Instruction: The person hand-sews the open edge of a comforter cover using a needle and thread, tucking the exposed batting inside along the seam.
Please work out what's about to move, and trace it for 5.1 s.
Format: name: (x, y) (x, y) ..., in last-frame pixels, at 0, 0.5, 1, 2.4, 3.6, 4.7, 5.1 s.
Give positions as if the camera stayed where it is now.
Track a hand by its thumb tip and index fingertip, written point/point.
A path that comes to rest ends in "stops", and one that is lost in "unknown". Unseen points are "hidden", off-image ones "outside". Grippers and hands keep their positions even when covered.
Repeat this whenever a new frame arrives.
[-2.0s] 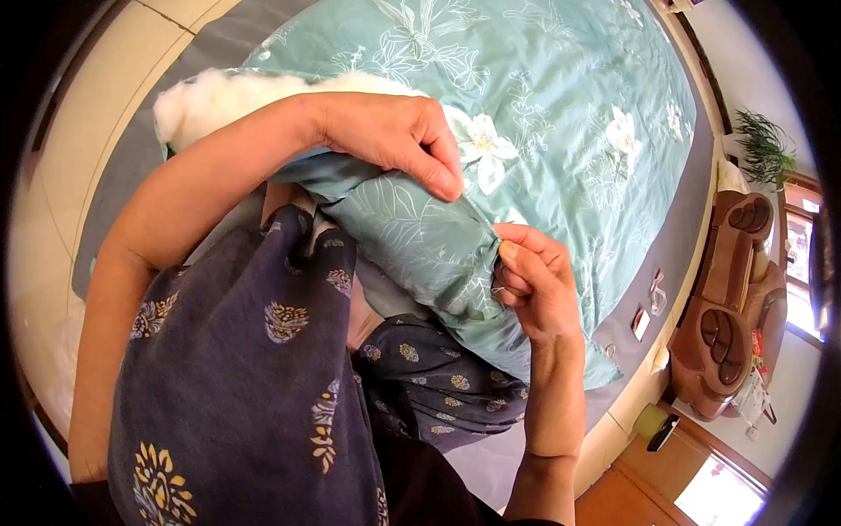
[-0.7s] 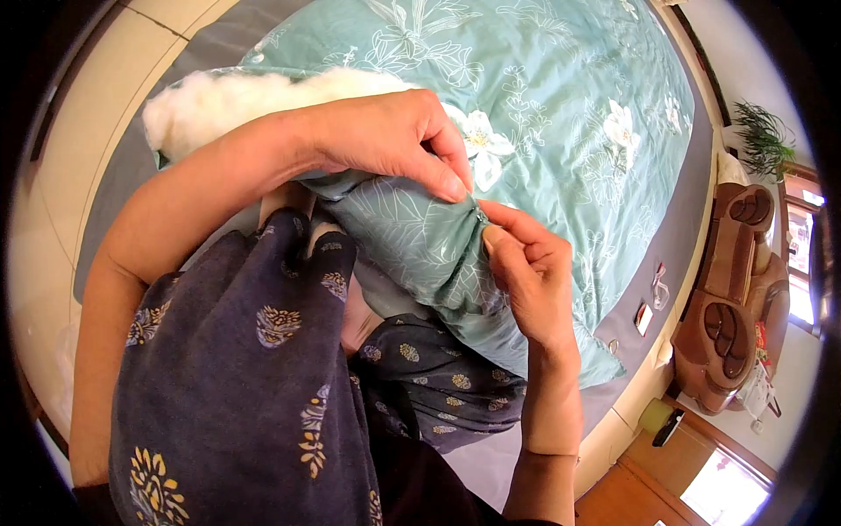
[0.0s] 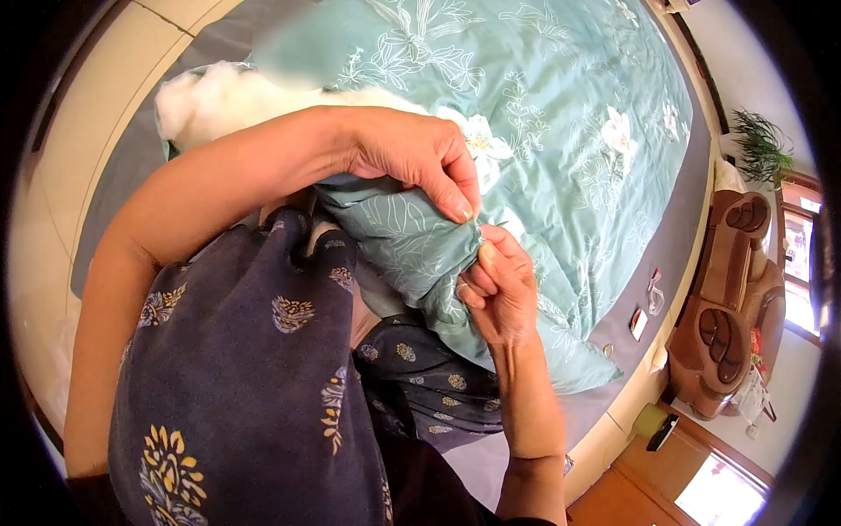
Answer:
teal floral comforter: (515, 158) (527, 167) (562, 224) (486, 113) (492, 137) (474, 123) (487, 130)
left hand: (461, 222)/(464, 222) (453, 209)/(444, 208) (434, 192)/(444, 191) (440, 168)/(445, 154) (358, 175)/(382, 135) (341, 186)/(353, 136) (383, 190)/(400, 138)
right hand: (409, 284)/(400, 237) (417, 255)/(416, 205) (479, 218)/(484, 179) (514, 247)/(532, 218) (524, 210)/(526, 204) (424, 162)/(450, 152) (453, 189)/(463, 182)

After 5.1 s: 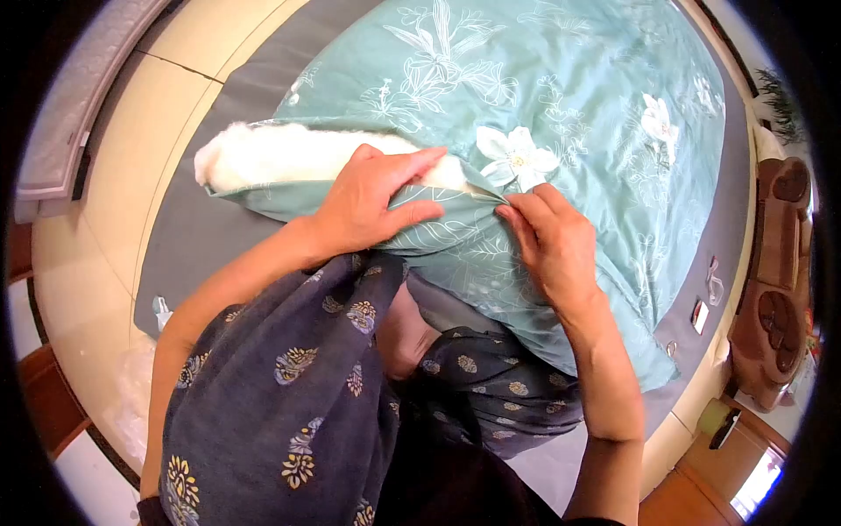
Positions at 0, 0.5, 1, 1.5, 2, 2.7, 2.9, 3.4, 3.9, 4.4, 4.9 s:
teal floral comforter: (526, 151) (527, 152) (525, 154) (522, 151) (510, 143) (504, 136) (511, 142) (517, 139) (529, 143) (556, 163) (564, 164)
left hand: (435, 223)/(444, 171) (420, 215)/(441, 184) (442, 193)/(458, 184) (441, 179)/(441, 172) (386, 204)/(380, 181) (402, 144)/(404, 138) (395, 148)/(400, 140) (406, 150)/(419, 142) (462, 194)/(452, 178) (458, 197)/(466, 180) (451, 201)/(464, 183)
right hand: (501, 215)/(510, 206) (503, 221)/(509, 209) (506, 218)/(510, 208) (496, 216)/(508, 195) (458, 197)/(463, 189) (463, 201)/(468, 186) (469, 199)/(475, 187) (484, 187)/(490, 180) (486, 188)/(488, 182) (489, 187)/(494, 180) (508, 208)/(514, 203)

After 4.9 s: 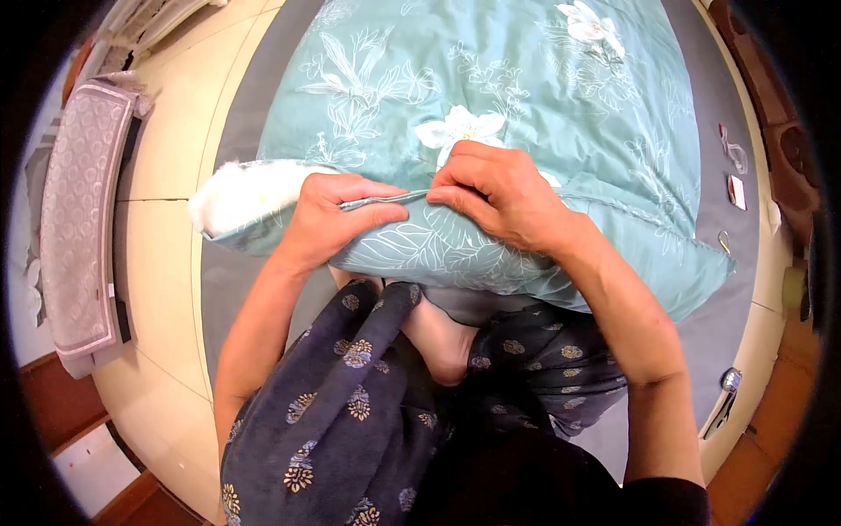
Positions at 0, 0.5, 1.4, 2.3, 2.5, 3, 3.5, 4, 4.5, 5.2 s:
teal floral comforter: (473, 125) (467, 124) (460, 139) (451, 142) (448, 140) (437, 139) (429, 140) (426, 138) (417, 139) (409, 139)
sewing needle with thread: hidden (424, 175) (439, 187) (436, 182) (428, 180) (456, 189) (440, 188) (442, 181) (433, 184) (433, 199)
left hand: (393, 215)/(400, 193) (399, 189)/(403, 181) (394, 173)/(400, 176) (393, 179)/(403, 175) (396, 185)/(405, 180) (400, 177)/(409, 172) (407, 182)/(412, 177) (397, 183)/(403, 179) (394, 183)/(402, 178) (404, 192)/(412, 188)
right hand: (437, 196)/(444, 188) (445, 159)/(444, 154) (468, 203)/(453, 192) (468, 195)/(453, 182) (461, 195)/(448, 179) (453, 200)/(441, 192) (444, 192)/(439, 192) (449, 188)/(445, 187) (436, 192)/(432, 186) (441, 201)/(425, 195)

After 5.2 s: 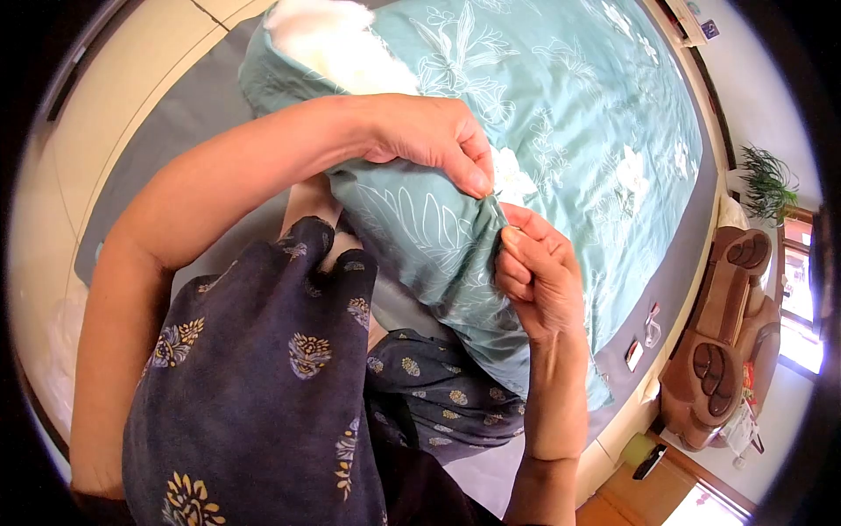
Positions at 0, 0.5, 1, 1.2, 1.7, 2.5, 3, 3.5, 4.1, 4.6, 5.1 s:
teal floral comforter: (526, 164) (524, 166) (527, 165) (527, 165) (533, 167) (530, 163) (531, 164) (531, 164) (532, 176) (541, 187) (524, 165)
sewing needle with thread: (502, 221) (508, 212) (508, 209) (509, 210) (501, 212) (504, 219) (500, 217) (489, 190) hidden hidden hidden
left hand: (487, 196)/(480, 195) (470, 183)/(475, 177) (479, 180)/(475, 178) (480, 178)/(475, 177) (480, 193)/(481, 188) (484, 203)/(482, 202) (483, 204)/(482, 203) (483, 199)/(481, 198) (460, 156)/(456, 156) (464, 144)/(460, 145) (489, 159)/(484, 149)
right hand: (512, 229)/(492, 211) (515, 220)/(500, 212) (517, 219)/(499, 209) (517, 220)/(499, 210) (493, 220)/(487, 196) (512, 235)/(494, 208) (506, 230)/(483, 211) (488, 204)/(494, 193) unknown

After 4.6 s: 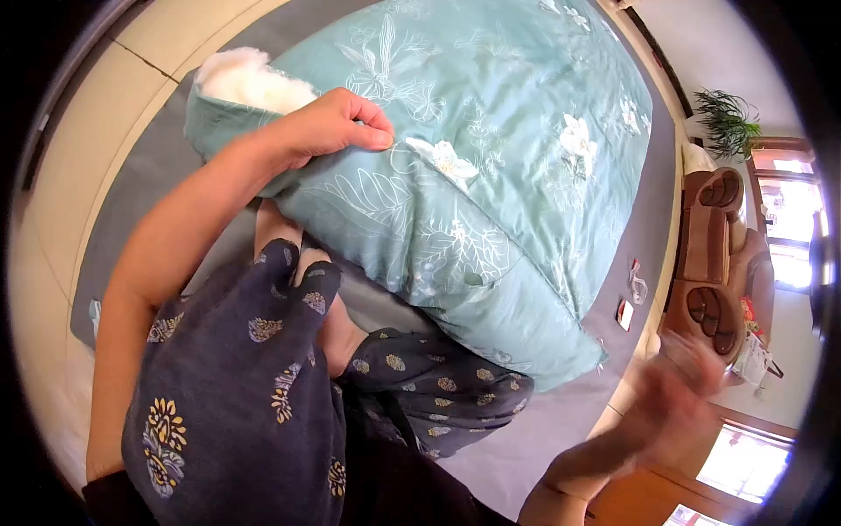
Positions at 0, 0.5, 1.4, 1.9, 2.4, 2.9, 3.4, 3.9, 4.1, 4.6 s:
teal floral comforter: (467, 164) (462, 151) (444, 130) (445, 122) (454, 116) (429, 88) (406, 60) (368, 21) (370, 28) (383, 27)
clump of white cotton batting: hidden hidden hidden hidden hidden hidden hidden (230, 17) (230, 17) (263, 12)
left hand: (388, 143)/(387, 145) (416, 151)/(412, 144) (250, 99)/(302, 51) (219, 68)/(227, 72) (220, 120)/(227, 112) (208, 76)/(215, 69) (208, 64)/(230, 37) (201, 77)/(232, 25) (204, 78)/(228, 25) (217, 75)/(236, 50)
right hand: (659, 373)/(676, 339) (591, 300)/(591, 310) (571, 270)/(573, 280) (536, 285)/(536, 288) (392, 150)/(422, 124) (398, 125)/(416, 130) (374, 49)/(367, 42) (349, 67)/(349, 61) (258, 30)/(268, 21) (264, 37)/(267, 24)

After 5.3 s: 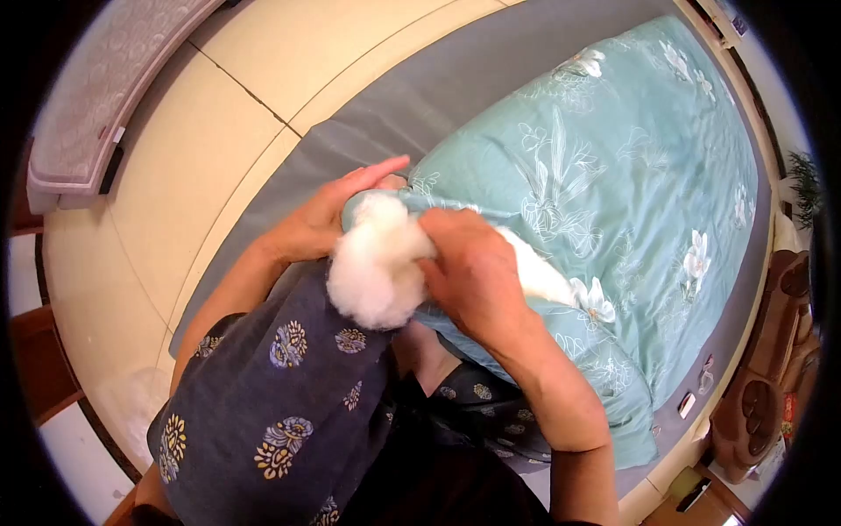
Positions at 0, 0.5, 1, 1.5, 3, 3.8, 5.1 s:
teal floral comforter: (591, 243) (593, 243) (593, 246) (601, 248) (588, 253) (615, 298) (594, 266)
clump of white cotton batting: (381, 266) (415, 264) (430, 253) (499, 213) (625, 379) hidden hidden
left hand: (383, 249)/(410, 169) (393, 238)/(409, 193) (420, 249)/(445, 174) (405, 222)/(407, 208) (419, 217)/(438, 101) (415, 287)/(486, 245) (373, 266)/(370, 245)
right hand: (433, 260)/(430, 231) (456, 275)/(456, 230) (451, 258)/(445, 216) (520, 213)/(533, 196) (663, 346)/(629, 339) (600, 413)/(633, 393) (579, 350)/(594, 349)

